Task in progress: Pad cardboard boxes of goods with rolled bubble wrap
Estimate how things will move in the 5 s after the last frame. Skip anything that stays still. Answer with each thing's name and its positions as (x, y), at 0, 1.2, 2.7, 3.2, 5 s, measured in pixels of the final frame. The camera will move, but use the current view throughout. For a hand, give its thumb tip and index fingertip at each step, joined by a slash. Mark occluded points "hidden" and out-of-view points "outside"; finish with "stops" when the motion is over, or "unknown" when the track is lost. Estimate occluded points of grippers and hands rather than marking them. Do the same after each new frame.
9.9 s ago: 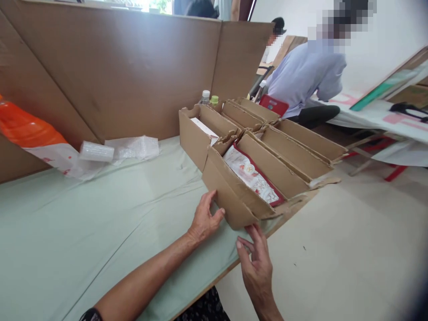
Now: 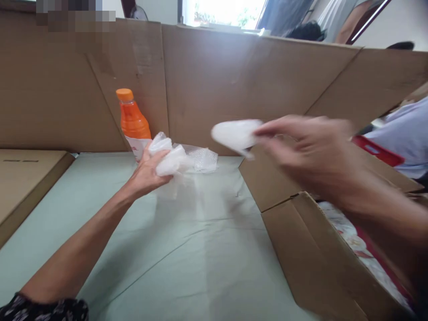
cardboard box with snack bags: (334, 263) (334, 263) (334, 263) (286, 272) hidden
long bubble wrap strip: (237, 136) (207, 181) hidden hidden (190, 154)
left hand: (172, 178)/(169, 154) (180, 165)/(182, 149) (160, 198)/(155, 181) (138, 264)/(136, 236) unknown
right hand: (256, 145)/(246, 141) (208, 179)/(211, 176) (262, 219)/(270, 198) (296, 301)/(284, 296) (187, 145)/(183, 145)

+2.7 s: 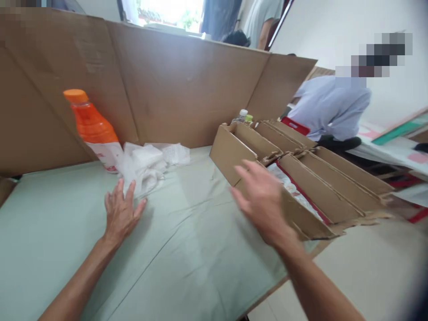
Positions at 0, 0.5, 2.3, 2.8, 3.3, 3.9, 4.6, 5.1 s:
cardboard box with snack bags: (298, 205) (255, 219) hidden hidden (153, 224) (149, 196) stops
long bubble wrap strip: hidden hidden (164, 149) (223, 191) (229, 199) (220, 195) (210, 265) (213, 253)
left hand: (143, 198)/(134, 183) (135, 265)/(126, 241) unknown
right hand: (232, 186)/(235, 169) (262, 231)/(255, 233) (159, 141)/(155, 141) (230, 190)/(233, 187) (206, 234)/(195, 221) (237, 208)/(234, 208) (217, 240)/(210, 231) (224, 251)/(217, 239)

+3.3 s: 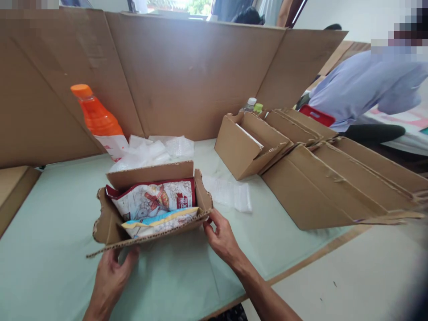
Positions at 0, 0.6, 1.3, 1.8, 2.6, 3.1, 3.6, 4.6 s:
cardboard box with snack bags: (154, 212) (151, 186) (151, 186) (151, 186) (148, 167) (144, 166) stops
long bubble wrap strip: (229, 192) (221, 188) (205, 253) (210, 242) (211, 249) (214, 248) (175, 250) (170, 233)
left hand: (135, 244)/(129, 234) (134, 244)/(127, 230) (181, 272)/(186, 255) (194, 283)/(203, 279) (134, 189)/(124, 178) (205, 294)/(205, 283) (158, 310)/(164, 312) (160, 279)/(170, 263)
right hand: (204, 224)/(193, 211) (239, 201)/(236, 201) (215, 230)/(208, 222) (222, 242)/(216, 230) (176, 184)/(176, 173) (209, 201)/(208, 199) (175, 206)/(170, 191) (180, 239)/(177, 225)

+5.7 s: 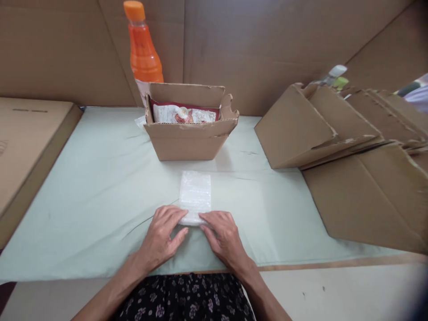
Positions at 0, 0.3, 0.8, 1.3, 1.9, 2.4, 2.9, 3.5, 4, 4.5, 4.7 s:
cardboard box with snack bags: (189, 125) (189, 125) (189, 125) (189, 125) (186, 118) (184, 112) (199, 125) (123, 170) outside outside outside
long bubble wrap strip: (195, 199) (193, 200) (190, 214) (193, 219) (190, 104) (191, 128) (191, 128) (191, 128) (191, 128) hidden hidden
left hand: (185, 226)/(189, 213) (181, 210)/(183, 202) (186, 221)/(185, 207) (186, 219)/(184, 212) (167, 145)/(175, 133) (161, 139)/(147, 108) (179, 145)/(167, 131) (118, 224)/(74, 201) (54, 187)/outside (20, 130)/outside (26, 116)/outside
right hand: (202, 223)/(196, 216) (202, 223)/(198, 212) (198, 222)/(192, 212) (199, 220)/(199, 220) (200, 99)/(202, 103) (211, 102)/(202, 104) (223, 146)/(224, 141) (175, 173)/(177, 158) (94, 141)/(89, 116) (102, 163)/(90, 151) (123, 163)/(113, 155)

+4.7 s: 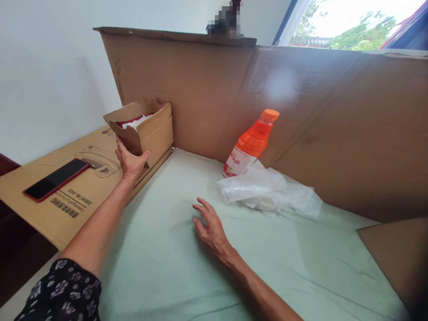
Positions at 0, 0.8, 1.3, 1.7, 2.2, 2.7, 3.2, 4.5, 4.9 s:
cardboard box with snack bags: (142, 134) (168, 143) stops
cardboard box with white carton: (398, 259) outside outside outside (331, 275) (340, 277) (358, 288) stops
wide bubble wrap sheet: hidden (247, 192) (247, 192) (247, 192) (247, 192) (249, 180) (252, 320) outside outside
small bubble wrap pouch: hidden hidden hidden hidden hidden hidden hidden (229, 185) (216, 286)
left hand: (148, 152)/(118, 135) (219, 280)/(223, 262) outside/(245, 263) outside/(256, 283) (237, 238)/(245, 226) (256, 183)/(259, 184) outside (222, 185)/(213, 188) (213, 308)/(196, 307)
right hand: (197, 219)/(192, 205) outside unknown

